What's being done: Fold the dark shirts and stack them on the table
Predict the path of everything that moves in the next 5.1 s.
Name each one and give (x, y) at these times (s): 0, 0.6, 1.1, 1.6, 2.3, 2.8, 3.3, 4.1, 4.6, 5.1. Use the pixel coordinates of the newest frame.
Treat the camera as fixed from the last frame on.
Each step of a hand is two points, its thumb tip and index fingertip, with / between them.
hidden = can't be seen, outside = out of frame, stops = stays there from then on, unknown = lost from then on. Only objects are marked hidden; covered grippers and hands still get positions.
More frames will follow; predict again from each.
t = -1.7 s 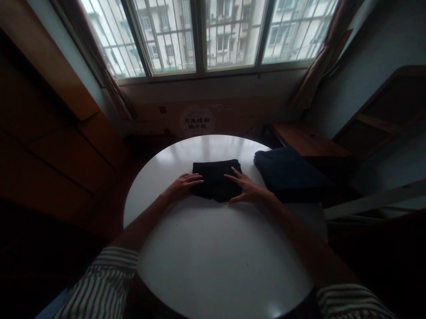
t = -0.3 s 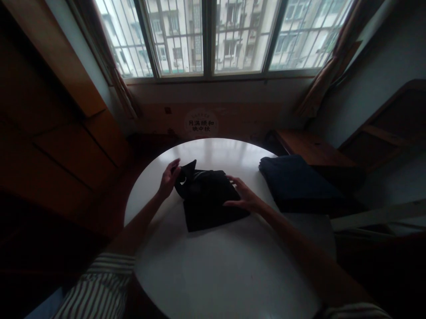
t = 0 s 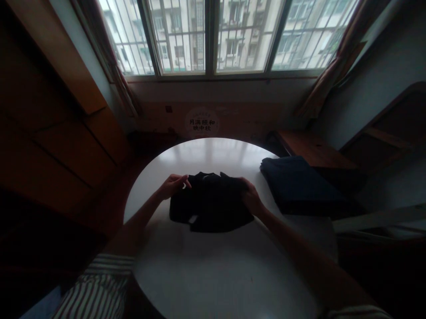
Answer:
black polo shirt with striped sleeve: (213, 201) (223, 197) (226, 197) (221, 217) (224, 226) (202, 195) (194, 185) (195, 183) (205, 197) (198, 173)
left hand: (187, 176)/(191, 188) (192, 175)/(191, 179) (200, 190)/(200, 175) unknown
right hand: (235, 188)/(229, 182) (241, 180)/(239, 178) (233, 195)/(233, 176) (229, 195)/(230, 177) (223, 198)/(220, 179) (250, 161)/(247, 167) (226, 192)/(231, 181) (261, 194)/(262, 199) (240, 191)/(244, 183) (239, 151)/(239, 144)

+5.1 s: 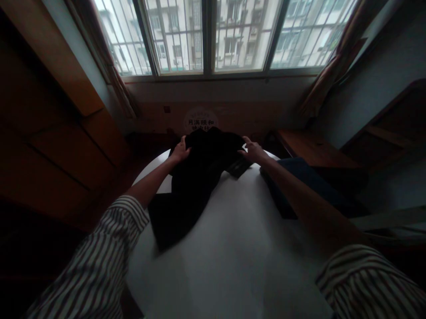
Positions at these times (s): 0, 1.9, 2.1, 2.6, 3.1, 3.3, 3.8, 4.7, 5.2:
black polo shirt with striped sleeve: (196, 175) (203, 200) (204, 204) (203, 221) (210, 227) (209, 224) (209, 225) (209, 213) (208, 207)
left hand: (191, 150)/(189, 141) (158, 175)/(153, 170) (165, 193)/(155, 182) (149, 213)/(149, 203) (164, 167)/(160, 169) (164, 165)/(161, 166) (169, 160)/(169, 157) (198, 165)/(199, 162) (166, 255)/(182, 249)
right hand: (239, 152)/(238, 146) (274, 228)/(263, 236) (259, 240)/(248, 230) (273, 298)/(266, 303) (242, 168)/(244, 167) (238, 167)/(242, 160) (235, 160)/(237, 155) (214, 198)/(213, 192) (275, 261)/(252, 252)

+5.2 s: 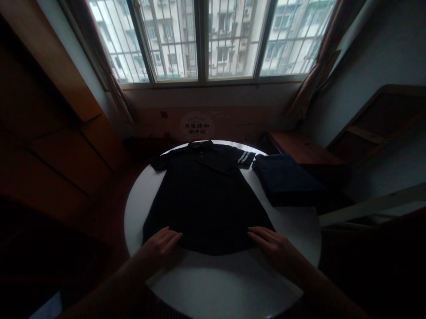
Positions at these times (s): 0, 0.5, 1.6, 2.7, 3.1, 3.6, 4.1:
black polo shirt with striped sleeve: (206, 199) (207, 197) (206, 217) (208, 211) stops
left hand: (170, 243)/(184, 237) (163, 253)/(169, 237) (176, 162)/(179, 158) (235, 174)/(238, 167) (239, 174)/(235, 162) (222, 165)/(213, 152) (225, 171)/(229, 167)
right hand: (266, 242)/(247, 235) (278, 239)/(254, 234) (183, 215)/(178, 204) (241, 149)/(243, 151) (237, 146)/(239, 141) (227, 153)/(232, 155) (221, 153)/(220, 150)

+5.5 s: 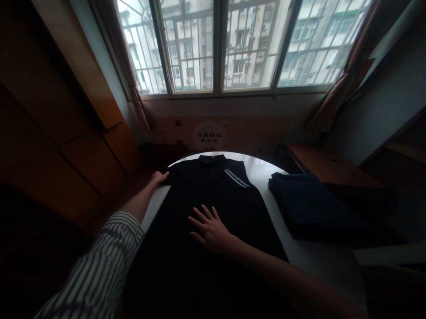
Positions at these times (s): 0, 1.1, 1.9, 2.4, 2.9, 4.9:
black polo shirt with striped sleeve: (210, 226) (219, 221) (212, 233) (212, 233) (210, 236) (236, 246)
right hand: (191, 235)/(189, 218) (191, 236)/(188, 219) (199, 248)/(198, 242) outside/(281, 306) outside (261, 298)/outside

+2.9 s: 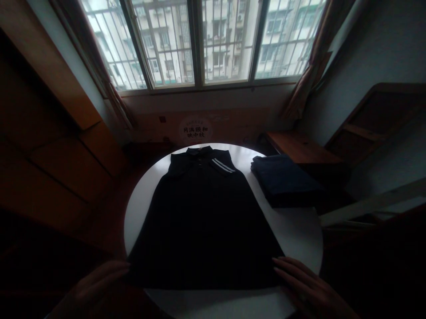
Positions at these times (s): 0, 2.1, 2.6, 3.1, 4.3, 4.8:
black polo shirt with striped sleeve: (203, 217) (226, 219) (239, 219) (234, 223) (238, 226) (231, 204)
right hand: (290, 289)/(273, 271) (246, 250)/(246, 273) (295, 271)/(286, 286) (292, 277)/(284, 271) (306, 308)/(281, 302) (263, 191)/(259, 188)

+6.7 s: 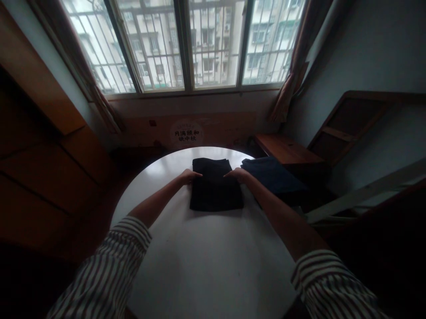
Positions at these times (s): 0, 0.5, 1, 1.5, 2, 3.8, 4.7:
black polo shirt with striped sleeve: (215, 185) (214, 185) (213, 186) (214, 210) (207, 199) (208, 197) (255, 178)
left hand: (203, 175)/(197, 174) (200, 176)/(191, 169) (197, 176)/(197, 174) (184, 187)/(184, 177) (191, 186)/(182, 181) (195, 191)/(191, 185) (245, 153)/(244, 153)
right hand: (222, 176)/(228, 175) (225, 171)/(225, 173) (222, 174)/(230, 164) (233, 178)/(241, 157) (220, 181)/(231, 170) (214, 186)/(219, 181) (275, 178)/(273, 176)

